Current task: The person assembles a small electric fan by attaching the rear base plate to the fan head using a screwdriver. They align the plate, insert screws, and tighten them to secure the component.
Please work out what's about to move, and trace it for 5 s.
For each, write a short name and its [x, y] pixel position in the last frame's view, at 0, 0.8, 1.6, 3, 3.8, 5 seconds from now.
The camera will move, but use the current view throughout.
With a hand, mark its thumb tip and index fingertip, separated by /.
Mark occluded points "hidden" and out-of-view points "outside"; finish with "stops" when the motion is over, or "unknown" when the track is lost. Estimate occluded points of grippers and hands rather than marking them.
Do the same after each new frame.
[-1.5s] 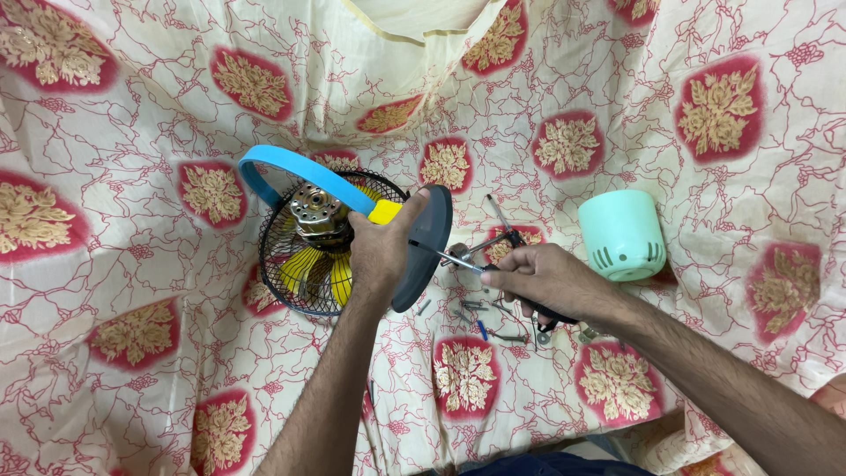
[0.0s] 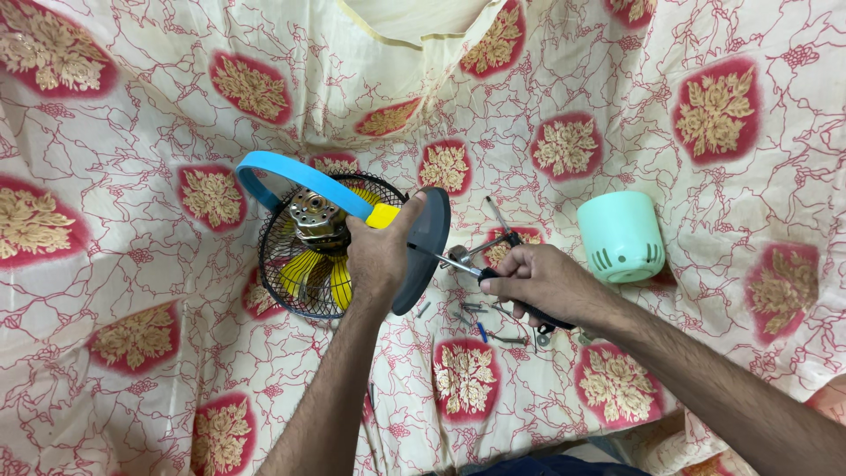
black-handled screwdriver: [492, 278] [491, 284] [537, 283] hidden hidden hidden
right hand: [488, 285]/[502, 291] [485, 275]/[504, 308] [529, 283]/[544, 299] [475, 277]/[470, 278] [428, 239]/[424, 239] [424, 234]/[424, 248]

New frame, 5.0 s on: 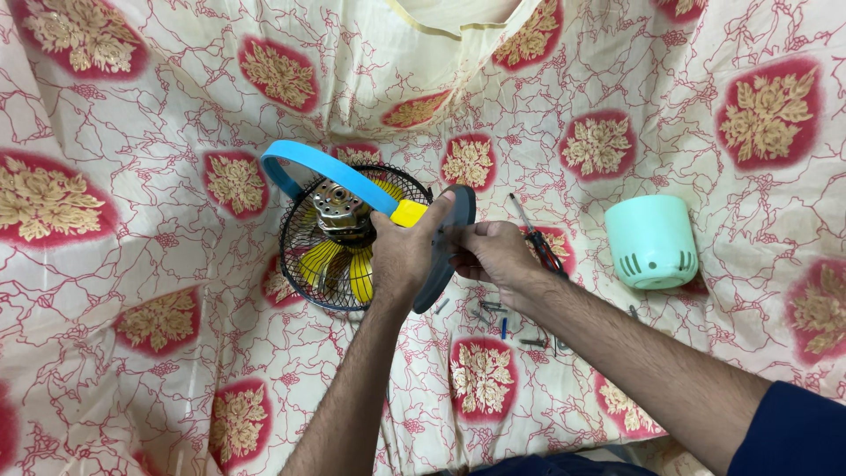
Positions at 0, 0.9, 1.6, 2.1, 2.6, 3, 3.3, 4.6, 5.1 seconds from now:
black-handled screwdriver: hidden hidden hidden hidden [565, 301] [559, 294] [541, 298] [531, 287] [530, 275]
right hand: [450, 230]/[449, 244] [451, 236]/[450, 248] [448, 224]/[448, 251] [457, 218]/[454, 251] [567, 323]/[590, 302] [565, 307]/[569, 301] [541, 313]/[549, 315] [530, 301]/[539, 304] [533, 290]/[543, 286]

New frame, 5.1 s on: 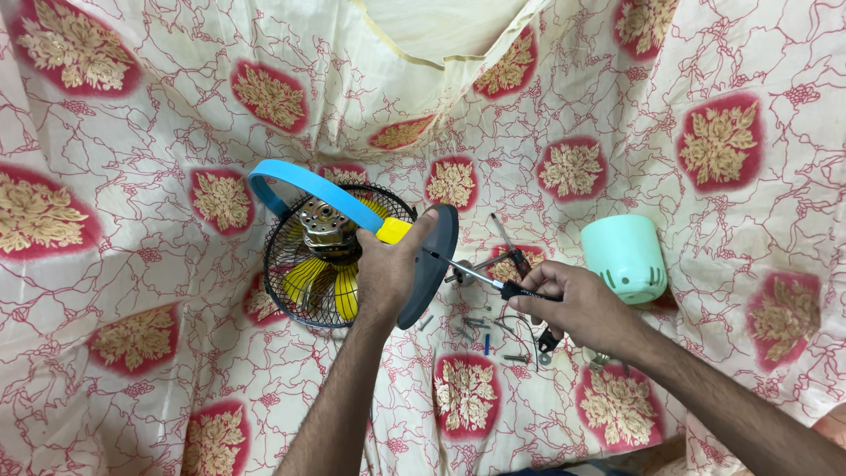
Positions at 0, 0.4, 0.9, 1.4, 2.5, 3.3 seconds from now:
black-handled screwdriver: [514, 292] [505, 295] [509, 299] [511, 299] [509, 298] [527, 339]
left hand: [433, 220]/[370, 232] [436, 222]/[371, 234] [442, 222]/[379, 235] [440, 220]/[377, 234] [439, 221]/[376, 234] [399, 220]/[369, 230]
right hand: [517, 307]/[527, 303] [506, 295]/[518, 320] [511, 295]/[520, 323] [506, 298]/[515, 317] [508, 296]/[513, 319] [522, 354]/[540, 330]

